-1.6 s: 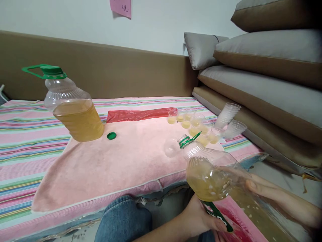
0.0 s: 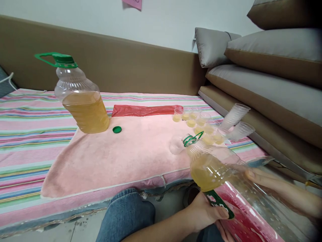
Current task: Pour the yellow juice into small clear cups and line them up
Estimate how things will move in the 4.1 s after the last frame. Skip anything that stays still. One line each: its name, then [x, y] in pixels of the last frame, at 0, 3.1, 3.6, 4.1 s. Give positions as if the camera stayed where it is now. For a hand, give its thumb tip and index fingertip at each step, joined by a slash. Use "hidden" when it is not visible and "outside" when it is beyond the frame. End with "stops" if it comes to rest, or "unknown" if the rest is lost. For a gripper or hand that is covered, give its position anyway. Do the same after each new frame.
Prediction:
left hand: [229, 218]/[243, 226] [226, 215]/[239, 221] [226, 215]/[238, 224] [225, 211]/[235, 216]

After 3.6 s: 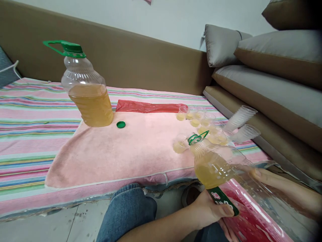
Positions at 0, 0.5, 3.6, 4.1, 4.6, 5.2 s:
open juice bottle with pink label: [241, 187] [240, 186] [81, 123] stops
left hand: [232, 215]/[243, 225] [232, 211]/[239, 217] [153, 158]/[143, 142] [170, 154]/[163, 138] [178, 152]/[169, 138] [184, 147]/[176, 137]

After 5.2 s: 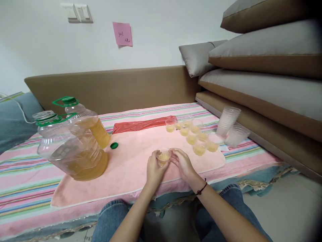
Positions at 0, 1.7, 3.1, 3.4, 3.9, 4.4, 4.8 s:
small clear plastic cup: [164, 157] [176, 132] [176, 130] [176, 130] [175, 131] stops
left hand: [168, 161]/[160, 151] [179, 136]/[172, 129] [169, 126]/[166, 124] [168, 129]/[165, 127] [176, 137]/[171, 132] [172, 136]/[169, 131] [188, 127]/[192, 130]
right hand: [173, 152]/[172, 152] [176, 141]/[177, 139] [178, 141]/[179, 139] [178, 140]/[179, 139] [178, 141]/[179, 139] [183, 136]/[181, 135] [242, 130]/[248, 127]

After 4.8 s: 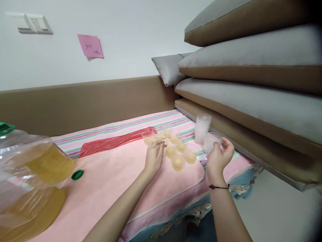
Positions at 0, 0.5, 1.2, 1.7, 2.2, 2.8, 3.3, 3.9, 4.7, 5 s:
open juice bottle with pink label: [23, 205] [23, 205] [23, 205] [23, 205] [23, 205] [23, 205] [23, 205] outside outside outside
small clear plastic cup: hidden hidden [215, 139] [217, 128] [167, 138] [128, 190] [134, 191] [135, 194] stops
left hand: [162, 144]/[168, 147] [207, 141]/[207, 130] [220, 141]/[211, 127] [222, 129]/[211, 114] [167, 144]/[155, 126] [123, 197]/[114, 180] [126, 206]/[117, 184] [14, 215]/outside outside outside
right hand: [215, 143]/[220, 138] [232, 143]/[228, 139] [234, 141]/[229, 138] [233, 137]/[231, 131] [182, 149]/[176, 140] [130, 207]/[131, 188] [137, 201]/[136, 186] [123, 209]/[121, 187] [7, 237]/[44, 181] outside/[28, 179]

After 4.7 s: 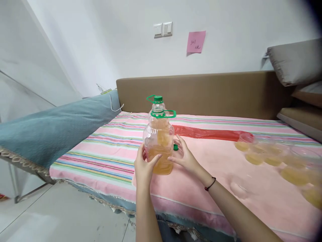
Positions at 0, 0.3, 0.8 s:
open juice bottle with pink label: [159, 143] [161, 143] [180, 145]
left hand: [161, 154]/[148, 141] [159, 155]/[148, 140] [158, 154]/[156, 138]
right hand: [168, 158]/[176, 134] [158, 155]/[173, 129] [182, 158]/[203, 126]

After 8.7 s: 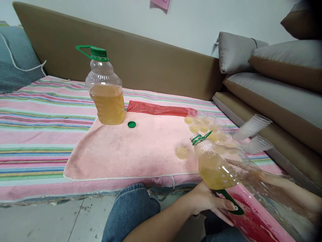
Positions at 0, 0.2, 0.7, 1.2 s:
open juice bottle with pink label: [241, 192] [239, 189] [233, 199] [155, 152]
left hand: [243, 219]/[240, 195] [236, 209]/[233, 188] [217, 215]/[216, 174] [130, 146]/[137, 143]
right hand: [255, 166]/[236, 156] [250, 167]/[228, 158] [268, 200]/[235, 156] [173, 187]/[179, 128]

